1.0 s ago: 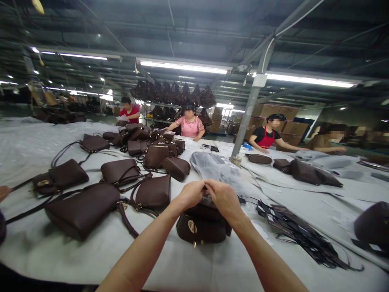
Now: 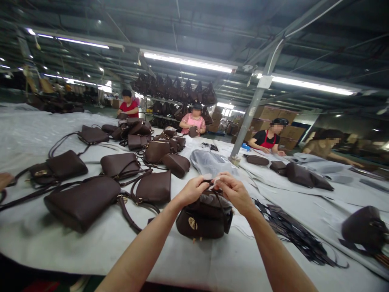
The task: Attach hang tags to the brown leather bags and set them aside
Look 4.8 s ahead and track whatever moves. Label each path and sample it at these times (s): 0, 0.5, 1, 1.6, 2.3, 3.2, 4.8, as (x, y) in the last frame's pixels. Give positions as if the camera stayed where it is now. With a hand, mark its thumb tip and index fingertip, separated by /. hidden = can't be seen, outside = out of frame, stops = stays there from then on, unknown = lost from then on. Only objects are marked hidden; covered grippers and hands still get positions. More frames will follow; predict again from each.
brown leather bag: (204, 217) (204, 219) (205, 215) (204, 217) (205, 215) (212, 211) (205, 215)
white paper strip: (217, 182) (212, 186) (211, 183) (209, 182) (209, 174) (215, 184) hidden
left hand: (209, 183)/(213, 185) (210, 187)/(212, 189) (210, 187)/(213, 190) (206, 185)/(203, 193) (210, 186)/(207, 190) (219, 217)/(222, 207) (210, 222)/(208, 227)
right hand: (215, 182)/(213, 185) (209, 184)/(213, 188) (209, 179)/(213, 180) (209, 178)/(208, 179) (207, 166)/(208, 166) (218, 194)/(219, 198) (211, 214)/(209, 219)

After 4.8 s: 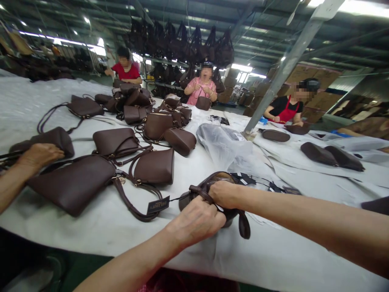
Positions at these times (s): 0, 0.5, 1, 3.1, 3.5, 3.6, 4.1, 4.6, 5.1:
brown leather bag: (211, 204) (216, 216) (213, 212) (221, 217) (225, 220) (227, 221) (226, 214) (237, 228) (227, 220)
left hand: (217, 217)/(215, 221) (215, 225)/(210, 231) (215, 224)/(210, 228) (213, 230)/(209, 226) (218, 222)/(212, 216) (219, 221)/(212, 213) (220, 219)/(215, 217) (226, 185)/(229, 188) (226, 185)/(224, 178)
right hand: (218, 203)/(216, 209) (222, 209)/(225, 213) unknown

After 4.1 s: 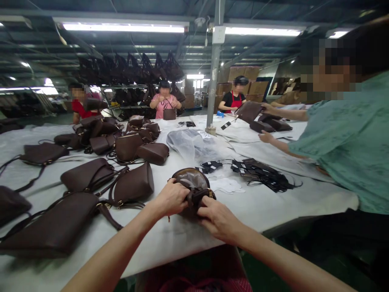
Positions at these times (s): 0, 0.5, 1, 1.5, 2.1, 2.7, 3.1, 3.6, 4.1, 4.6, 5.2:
left hand: (188, 202)/(186, 202) (184, 174)/(187, 176) (182, 174)/(183, 170) (180, 172)/(180, 173) (175, 168)/(176, 178) (176, 163)/(175, 175) (173, 163)/(171, 172) (172, 163)/(171, 173) (174, 168)/(174, 168) (207, 189)/(208, 191) (202, 191)/(202, 193)
right hand: (201, 222)/(201, 225) (192, 178)/(186, 168) (205, 177)/(203, 180) (202, 171)/(206, 182) (208, 165)/(204, 174) (182, 201)/(182, 195) (185, 197)/(182, 196) (207, 192)/(211, 191) (213, 181)/(212, 181) (209, 186)/(210, 186) (201, 198)/(201, 192)

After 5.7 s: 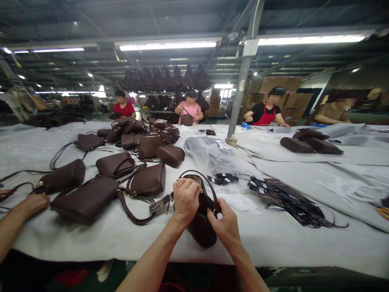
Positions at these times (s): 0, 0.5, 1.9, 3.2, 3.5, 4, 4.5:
brown leather bag: (199, 213) (206, 214) (212, 208) (219, 212) (223, 210) (209, 211) (207, 213)
left hand: (200, 187)/(200, 191) (186, 179)/(187, 183) (215, 204)/(208, 189) (212, 218)/(215, 215) (220, 222)/(218, 198) (200, 202)/(202, 188) (194, 199)/(199, 192)
right hand: (209, 208)/(211, 209) (225, 219)/(227, 222) (223, 207)/(212, 192) (219, 212)/(218, 219) (214, 211)/(214, 221) (224, 200)/(220, 183) (219, 205)/(220, 197)

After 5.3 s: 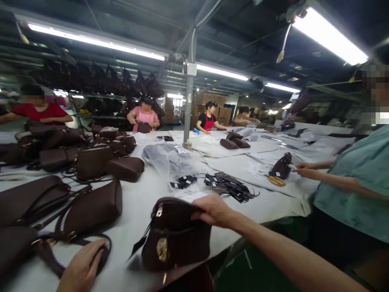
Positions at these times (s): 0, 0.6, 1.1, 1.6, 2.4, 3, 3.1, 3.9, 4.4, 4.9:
brown leather bag: (92, 209) (92, 209) (100, 212) (146, 236) (158, 210) (160, 209) (157, 207) stops
black hang tag: hidden hidden hidden hidden hidden hidden hidden hidden (204, 170) (165, 245)
left hand: (101, 251)/(107, 242) (97, 256)/(107, 245) (55, 264)/(53, 254) (134, 230)/(137, 218) (138, 202)/(144, 197) (144, 203)/(151, 201) (153, 206)/(153, 201) unknown
right hand: (194, 212)/(198, 210) (157, 183)/(157, 183) (113, 208)/(117, 202) (160, 213)/(158, 213) (160, 195)/(157, 198) (154, 201)/(143, 197) (158, 196)/(149, 196) (220, 178)/(220, 181) (204, 164)/(199, 164) (180, 222)/(180, 205)

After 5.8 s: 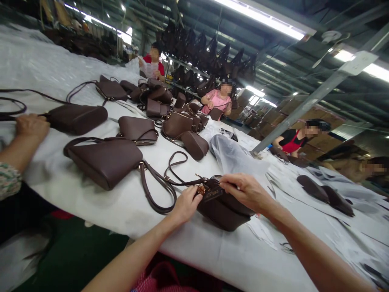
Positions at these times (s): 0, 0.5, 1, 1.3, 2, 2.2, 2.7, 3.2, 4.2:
brown leather bag: (222, 204) (224, 201) (221, 203) (218, 204) (218, 199) (219, 196) (217, 202) (221, 203) (218, 201)
black hang tag: (211, 192) (225, 203) (221, 204) (216, 201) (208, 195) (207, 197) (209, 193) (216, 193) (211, 193)
left hand: (200, 194)/(201, 191) (202, 182)/(200, 170) (205, 179)/(206, 169) (201, 180)/(204, 177) (202, 176)/(200, 177) (202, 178)/(203, 178) (199, 184)/(199, 183) (201, 185)/(205, 174) (201, 167)/(198, 171)
right hand: (220, 184)/(220, 190) (214, 178)/(213, 183) (212, 180)/(212, 186) (211, 180)/(211, 185) (205, 175)/(203, 175) (202, 176)/(198, 170) (209, 169)/(203, 164) (212, 171)/(207, 173) (208, 174)/(204, 173)

